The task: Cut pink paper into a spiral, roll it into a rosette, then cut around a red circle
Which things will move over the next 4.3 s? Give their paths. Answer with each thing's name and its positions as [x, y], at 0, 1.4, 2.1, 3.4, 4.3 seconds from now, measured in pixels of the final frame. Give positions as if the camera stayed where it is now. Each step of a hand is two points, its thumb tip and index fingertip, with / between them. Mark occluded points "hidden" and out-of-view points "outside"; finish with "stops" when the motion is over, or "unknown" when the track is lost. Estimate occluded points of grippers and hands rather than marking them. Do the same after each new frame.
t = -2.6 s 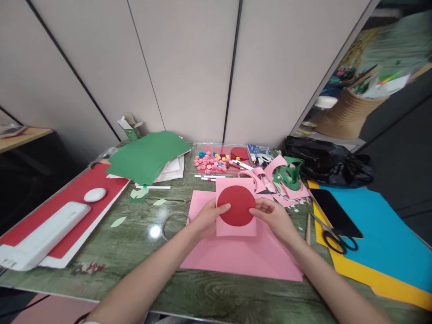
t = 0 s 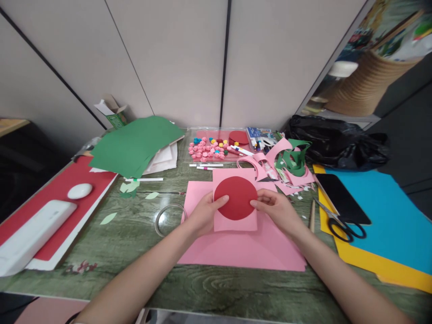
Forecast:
right hand: [250, 201]/[251, 200] [249, 199]/[247, 202] [249, 198]/[247, 199] [248, 203]/[255, 215] [251, 200]/[254, 203]

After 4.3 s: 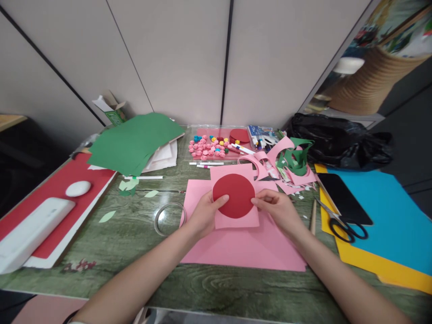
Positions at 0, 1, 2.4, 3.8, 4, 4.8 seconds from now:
red paper circle: [234, 195] [237, 197] [235, 200] [230, 197] [230, 197] [222, 197]
small pink paper piece: [234, 197] [237, 199] [235, 201] [230, 199] [230, 199] [222, 199]
black-handled scissors: [342, 224] [342, 224] [342, 224] hidden hidden [261, 202]
left hand: [230, 195]/[232, 189] [235, 205]/[234, 193] [235, 203]/[234, 196] [230, 196]/[229, 191] [230, 196]/[230, 192] [222, 196]/[221, 192]

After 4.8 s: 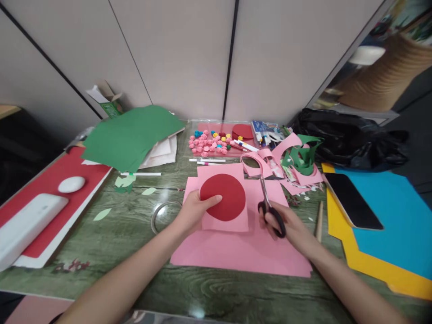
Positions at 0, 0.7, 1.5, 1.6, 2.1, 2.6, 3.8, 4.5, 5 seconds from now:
red paper circle: [223, 197] [226, 202] [225, 201] [225, 201] [227, 205] stops
small pink paper piece: [223, 199] [226, 203] [224, 202] [224, 202] [226, 206] [226, 205] [228, 209] stops
black-handled scissors: [267, 206] [261, 219] stops
left hand: [223, 197]/[222, 192] [223, 200]/[224, 196] [224, 199]/[223, 195] [224, 199]/[223, 195] [225, 203]/[226, 200] [225, 202]/[226, 199] [228, 207]/[228, 205] stops
right hand: [261, 213]/[262, 220] [255, 231]/[268, 242] [256, 233]/[269, 242] [256, 233]/[270, 242] [255, 231]/[269, 240] [255, 229]/[269, 240] [254, 231]/[268, 238] [256, 231]/[272, 239] [259, 234]/[275, 239]

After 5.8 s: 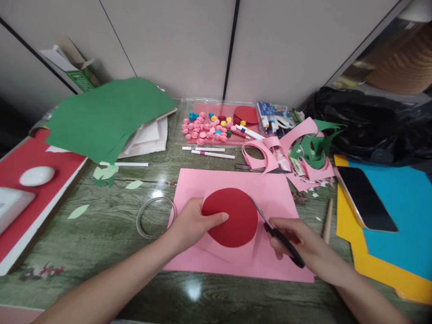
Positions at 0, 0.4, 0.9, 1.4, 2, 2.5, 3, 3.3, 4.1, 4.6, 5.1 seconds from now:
red paper circle: [229, 217] [229, 217] [228, 217] [231, 223] [230, 224] [229, 225] [231, 230] [231, 231] [229, 232] [228, 232] [228, 241]
small pink paper piece: [228, 219] [227, 219] [227, 219] [229, 226] [228, 227] [227, 227] [229, 233] [229, 234] [227, 234] [226, 235] [226, 243]
black-handled scissors: [271, 229] [271, 229] [273, 229] [274, 231] [274, 231] [275, 232] [273, 235] [271, 235] [272, 235] [273, 235] [270, 239]
left hand: [230, 215]/[230, 211] [229, 214]/[228, 211] [229, 215]/[227, 213] [231, 220]/[229, 220] [230, 222]/[231, 218] [229, 223]/[229, 215] [230, 228]/[231, 219] [230, 230]/[230, 221] [228, 230]/[229, 217] [228, 230]/[228, 216] [229, 238]/[228, 223]
right hand: [263, 239]/[282, 250] [263, 239]/[282, 250] [268, 241]/[287, 250] [269, 241]/[289, 250] [269, 241]/[287, 250] [271, 242]/[291, 251] [270, 247]/[285, 254] [269, 248]/[284, 255] [271, 247]/[283, 256] [269, 248]/[284, 257] [269, 255]/[282, 263]

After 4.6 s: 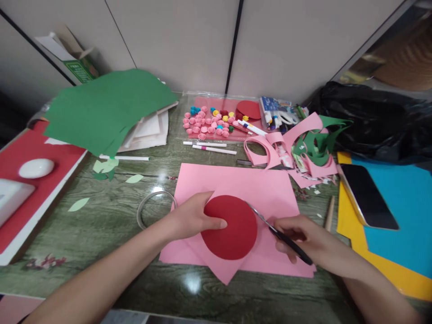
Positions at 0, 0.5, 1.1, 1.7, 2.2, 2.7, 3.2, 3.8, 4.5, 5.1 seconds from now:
red paper circle: [229, 227] [230, 235] [228, 237] [227, 243] [226, 244] [225, 246] [225, 251] [224, 256] [224, 262] [224, 262]
small pink paper piece: [227, 229] [228, 238] [226, 239] [225, 245] [223, 247] [222, 249] [222, 254] [221, 259] [221, 265] [221, 264]
black-handled scissors: [275, 230] [272, 234] [274, 236] [272, 238] [273, 238] [274, 240] [272, 243] [272, 245] [271, 247] [275, 221]
left hand: [229, 225]/[230, 211] [230, 233]/[229, 218] [229, 235]/[228, 220] [226, 240]/[232, 225] [226, 244]/[231, 226] [224, 245]/[227, 238] [223, 250]/[228, 243] [223, 255]/[228, 247] [223, 261]/[226, 253] [222, 261]/[226, 250]
right hand: [270, 243]/[286, 252] [270, 250]/[283, 258] [274, 249]/[276, 253] [271, 256]/[289, 257] [270, 257]/[286, 260] [271, 260]/[289, 259] [266, 260]/[289, 262] [266, 263]/[288, 262] [265, 265]/[286, 264] unknown

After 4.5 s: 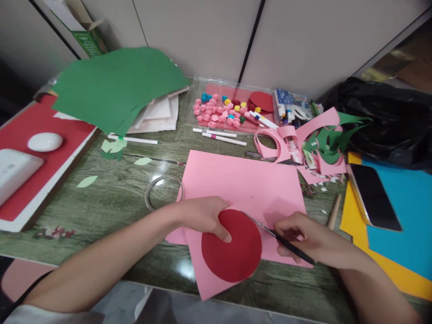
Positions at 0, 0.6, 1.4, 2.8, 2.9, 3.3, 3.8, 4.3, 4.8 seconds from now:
red paper circle: [232, 245] [231, 245] [238, 238] [250, 197] [247, 193] [244, 186] [242, 185] [235, 177] [244, 191]
small pink paper piece: [228, 248] [228, 247] [235, 240] [248, 196] [246, 193] [243, 186] [240, 185] [235, 178] [243, 191]
black-handled scissors: [276, 236] [281, 213] [285, 191] [285, 191] [285, 191] [283, 194] [315, 193] [285, 206] [285, 207]
left hand: [231, 243]/[233, 237] [230, 244]/[233, 235] [234, 230]/[232, 228] [242, 192]/[237, 182] [239, 187]/[234, 177] [236, 181]/[234, 173] [234, 180]/[231, 171] [228, 173]/[224, 163] [237, 184]/[233, 176]

